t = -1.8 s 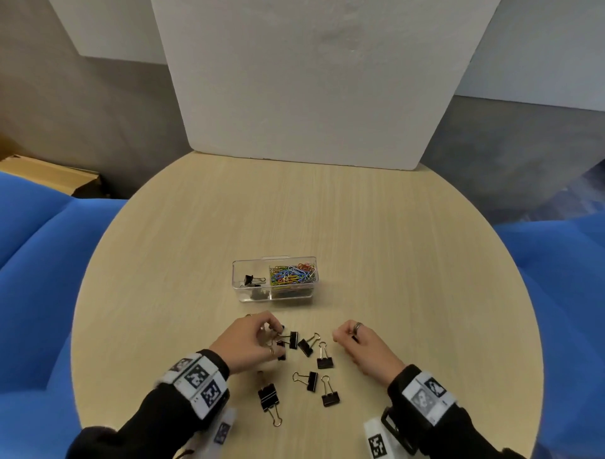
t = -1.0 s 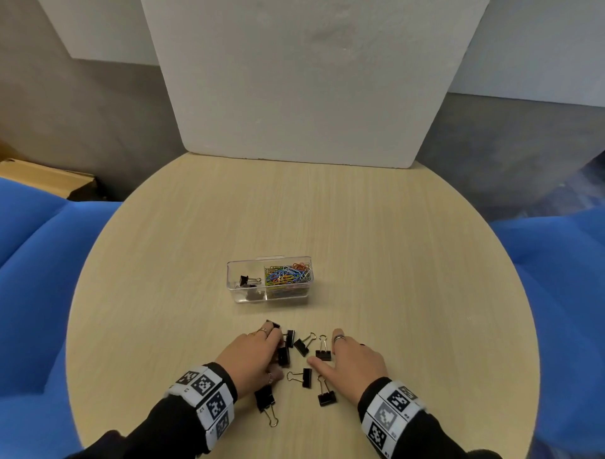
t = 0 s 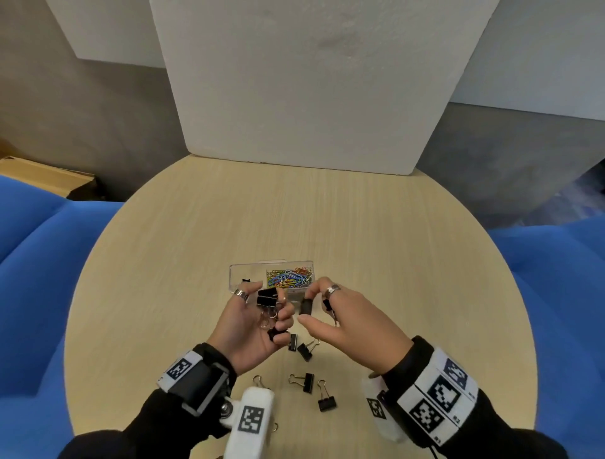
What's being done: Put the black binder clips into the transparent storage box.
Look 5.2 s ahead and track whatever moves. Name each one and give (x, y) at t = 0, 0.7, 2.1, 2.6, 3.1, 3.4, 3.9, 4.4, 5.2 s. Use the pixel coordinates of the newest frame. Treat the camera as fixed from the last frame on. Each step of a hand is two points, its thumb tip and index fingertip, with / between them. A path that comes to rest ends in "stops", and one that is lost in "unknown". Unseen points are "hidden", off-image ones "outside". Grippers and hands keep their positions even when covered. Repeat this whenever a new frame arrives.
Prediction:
black binder clip: (306, 307) (266, 305) (273, 276) (273, 276) (270, 277) (271, 277) (256, 272) hidden hidden
black binder clip: (268, 298) (275, 328) (223, 284) hidden hidden hidden hidden hidden hidden
left hand: (272, 280)/(283, 300) (274, 291)/(297, 295) (224, 272)/(246, 267) (229, 265)/(245, 278) (236, 276)/(246, 269) (234, 284)/(244, 276) (235, 298)/(244, 281) (261, 330)/(274, 312) (258, 329)/(274, 334)
right hand: (297, 314)/(303, 297) (261, 309)/(253, 288) (290, 282)/(278, 253) (280, 292)/(278, 275) (284, 290)/(285, 282) (297, 285)/(290, 278) (270, 282)/(272, 278) (284, 316)/(289, 301) (316, 349)/(316, 341)

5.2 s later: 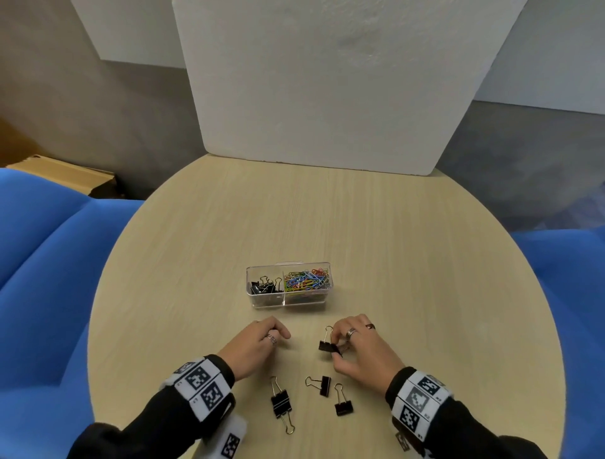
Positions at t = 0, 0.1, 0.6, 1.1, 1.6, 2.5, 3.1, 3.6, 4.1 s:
black binder clip: (328, 346) (330, 354) (331, 357) (306, 329) (273, 318) hidden hidden hidden hidden
black binder clip: (324, 386) (324, 386) (324, 386) (324, 386) (324, 386) (324, 386) (325, 387) (352, 372) hidden
black binder clip: (280, 398) (280, 398) (274, 395) (274, 329) (266, 308) hidden hidden hidden hidden
black binder clip: (282, 409) (282, 409) (282, 409) (282, 409) (282, 409) (282, 409) (292, 407) (297, 403) (294, 399)
left hand: (275, 330)/(291, 336) (273, 339)/(289, 348) (276, 403)/(288, 379) (278, 315)/(289, 323) (273, 294)/(291, 291) (250, 265)/(258, 265) (297, 417)/(308, 380) (294, 396)/(308, 386) (280, 388)/(301, 379)
right hand: (333, 352)/(333, 344) (335, 359)/(332, 349) (338, 373)/(336, 356) (316, 336)/(315, 323) (291, 287)/(294, 266) (301, 281)/(303, 252) (321, 408)/(310, 370) (340, 376)/(339, 365) (354, 398)/(344, 407)

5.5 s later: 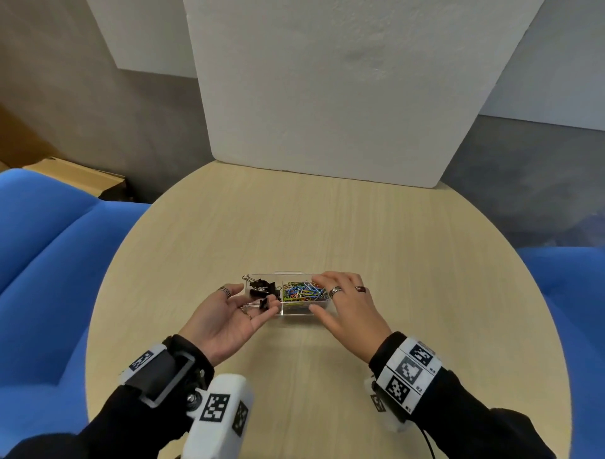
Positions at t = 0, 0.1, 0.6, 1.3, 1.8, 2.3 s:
transparent storage box: (287, 293) (287, 293) (287, 293) (287, 293) (287, 294) (301, 298)
left hand: (249, 285)/(273, 291) (247, 283)/(267, 289) (245, 279)/(250, 265) (247, 285)/(254, 282) (268, 303)/(263, 265) (271, 307)/(275, 272)
right hand: (313, 305)/(310, 276) (311, 305)/(308, 277) (298, 306)/(299, 280) (304, 301)/(303, 277) (315, 308)/(313, 271) (328, 300)/(330, 267)

